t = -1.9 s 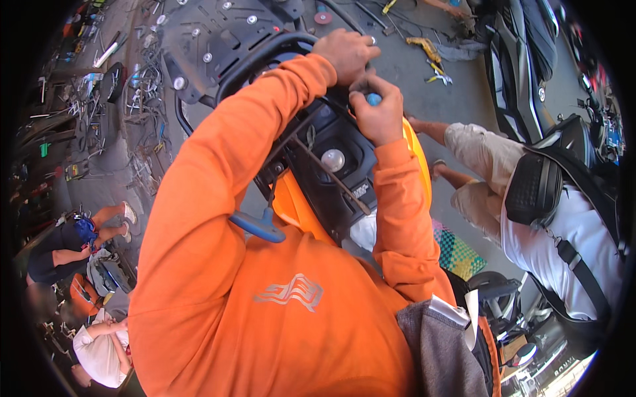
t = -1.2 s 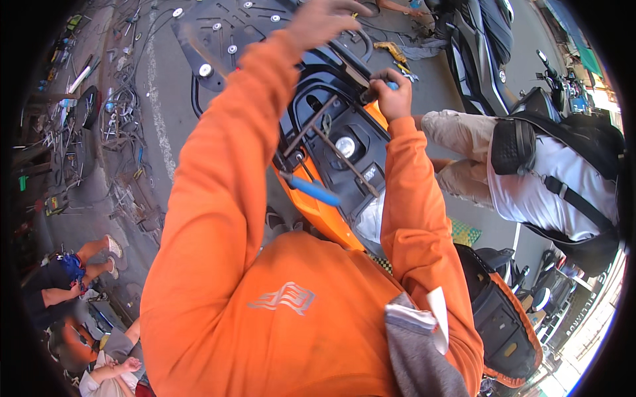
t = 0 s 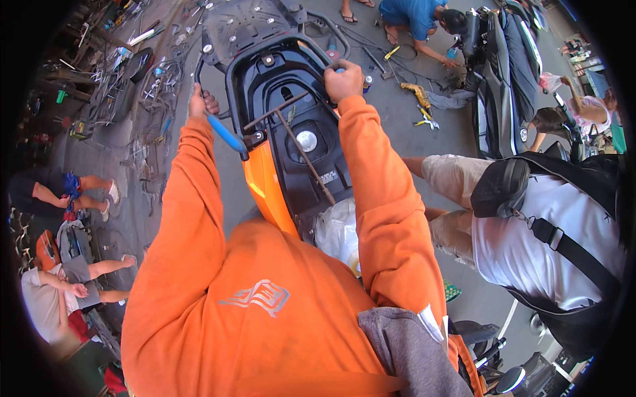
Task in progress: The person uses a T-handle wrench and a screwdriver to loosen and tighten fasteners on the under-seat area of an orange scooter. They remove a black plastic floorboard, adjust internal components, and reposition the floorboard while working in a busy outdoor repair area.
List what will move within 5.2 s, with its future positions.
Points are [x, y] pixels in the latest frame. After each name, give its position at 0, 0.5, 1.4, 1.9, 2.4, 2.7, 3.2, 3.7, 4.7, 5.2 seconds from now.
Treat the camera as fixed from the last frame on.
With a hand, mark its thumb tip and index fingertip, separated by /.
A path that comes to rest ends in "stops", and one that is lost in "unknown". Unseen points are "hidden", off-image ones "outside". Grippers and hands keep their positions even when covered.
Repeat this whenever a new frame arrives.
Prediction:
black metal luggage rack: [258, 45] [259, 43] [263, 43] [241, 60] [252, 49] [263, 42] stops

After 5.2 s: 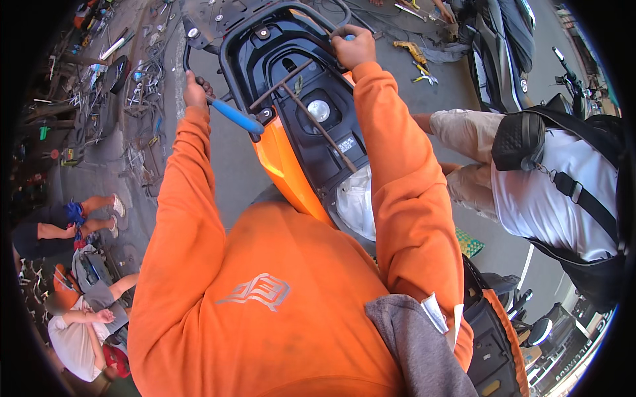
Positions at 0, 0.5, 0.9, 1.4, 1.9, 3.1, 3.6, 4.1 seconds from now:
blue-handled screwdriver: [348, 38] [342, 32] [346, 33] [347, 31] [356, 46] [350, 53] stops
black metal luggage rack: [250, 17] [238, 27] [221, 49] [224, 49] [244, 28] [253, 36] [251, 31] [249, 24]
left hand: [187, 70]/[200, 83] [182, 72]/[196, 84] [183, 71]/[196, 80] [186, 73]/[200, 82] [190, 72]/[203, 81] [192, 87]/[204, 99] [191, 84]/[203, 97] [195, 76]/[202, 92]
right hand: [333, 38]/[330, 35] [329, 33]/[328, 32] [332, 36]/[327, 35] [334, 34]/[329, 34] [340, 46]/[337, 43] [360, 69]/[380, 58] [378, 94]/[388, 86] [377, 140]/[373, 138]

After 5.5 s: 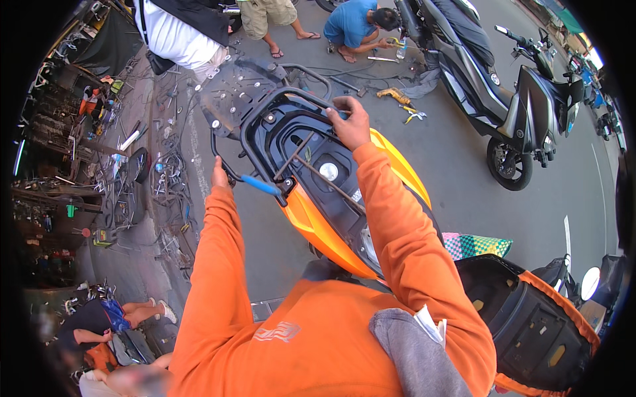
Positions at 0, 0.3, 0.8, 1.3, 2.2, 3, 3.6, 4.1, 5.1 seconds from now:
right hand: [330, 110]/[336, 103] [323, 97]/[326, 96] [313, 89]/[313, 85] [311, 90]/[309, 88] [311, 92]/[309, 91] [308, 89]/[307, 89] [308, 91]/[307, 91] stops

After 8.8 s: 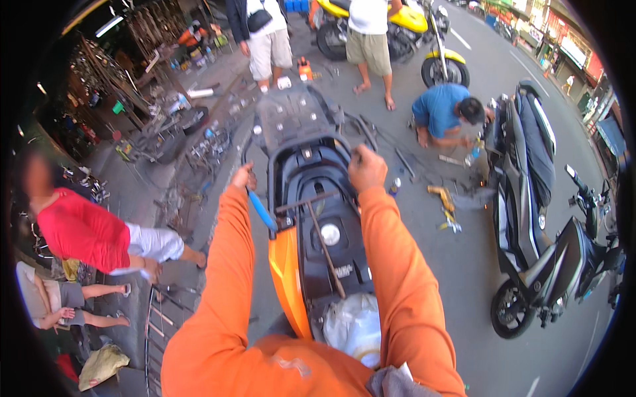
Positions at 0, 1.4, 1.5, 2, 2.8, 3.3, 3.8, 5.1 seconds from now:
black metal luggage rack: [302, 139] [303, 136] [303, 136] [304, 141] [316, 144] [310, 141] [304, 150] [292, 158]
left hand: [250, 159]/[246, 170] [255, 160]/[252, 168] [255, 160]/[252, 168] [258, 164]/[258, 175] [273, 169]/[273, 180] [267, 167]/[262, 174] [256, 171]/[256, 183] [246, 174]/[243, 186]
right hand: [355, 153]/[354, 151] [364, 152]/[359, 149] [364, 152]/[360, 149] [366, 160]/[365, 157] [380, 167]/[378, 165] [374, 168]/[375, 164] [365, 189]/[387, 189] [359, 200]/[362, 202]

